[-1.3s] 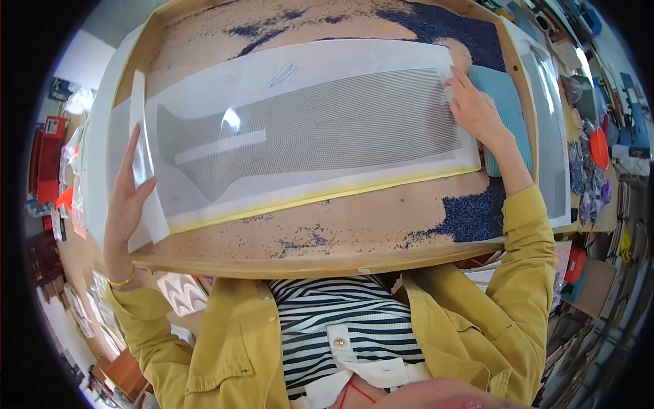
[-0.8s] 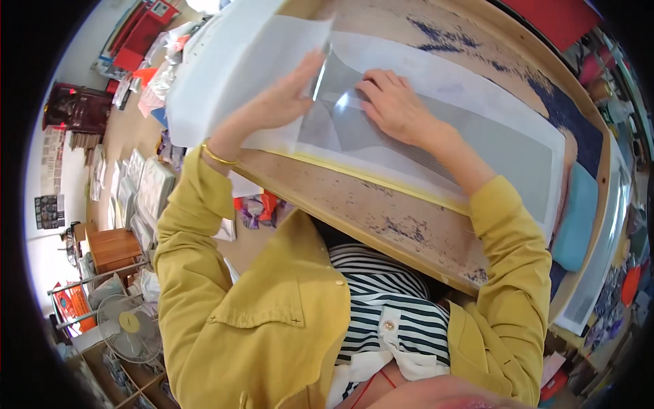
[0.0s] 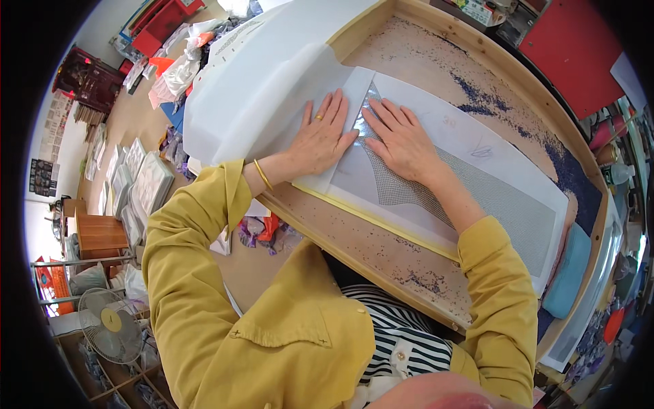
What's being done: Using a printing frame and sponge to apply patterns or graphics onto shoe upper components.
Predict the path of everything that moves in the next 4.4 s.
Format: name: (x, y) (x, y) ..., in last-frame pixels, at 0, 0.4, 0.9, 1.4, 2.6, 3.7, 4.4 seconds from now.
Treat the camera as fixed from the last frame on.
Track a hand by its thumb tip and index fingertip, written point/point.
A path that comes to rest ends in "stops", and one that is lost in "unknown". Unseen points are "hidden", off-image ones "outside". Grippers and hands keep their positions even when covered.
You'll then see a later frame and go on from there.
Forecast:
white stencil sheet with grey shoe-upper pattern and clear film: (445, 176) (444, 176) (442, 197) (442, 197) (442, 197) (465, 203) (458, 203)
teal sponge pad: (567, 271) (567, 271) (567, 271) (567, 271) (548, 266) (578, 252) hidden
left hand: (352, 133)/(345, 101) (354, 133)/(352, 106) (354, 130)/(354, 100) (361, 155)/(376, 115) (360, 159)/(374, 111) (341, 132)/(362, 111) (356, 129)/(376, 111)
right hand: (371, 139)/(370, 113) (369, 113)/(365, 93) (356, 230)/(353, 188) (552, 261)/(573, 248) (549, 255)/(564, 236) (564, 258)/(561, 273) (529, 252)/(525, 243)

